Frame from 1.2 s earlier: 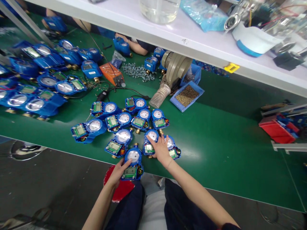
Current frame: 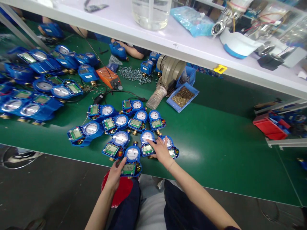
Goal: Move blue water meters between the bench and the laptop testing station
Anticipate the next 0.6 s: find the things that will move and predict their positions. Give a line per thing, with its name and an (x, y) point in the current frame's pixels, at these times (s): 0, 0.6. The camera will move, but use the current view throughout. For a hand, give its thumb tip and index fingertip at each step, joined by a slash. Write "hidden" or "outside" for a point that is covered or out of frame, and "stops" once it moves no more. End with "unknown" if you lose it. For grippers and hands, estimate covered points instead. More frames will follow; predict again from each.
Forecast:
left hand: (126, 158)/(123, 158) (113, 168)/(113, 170)
right hand: (153, 156)/(148, 139) (161, 158)/(162, 138)

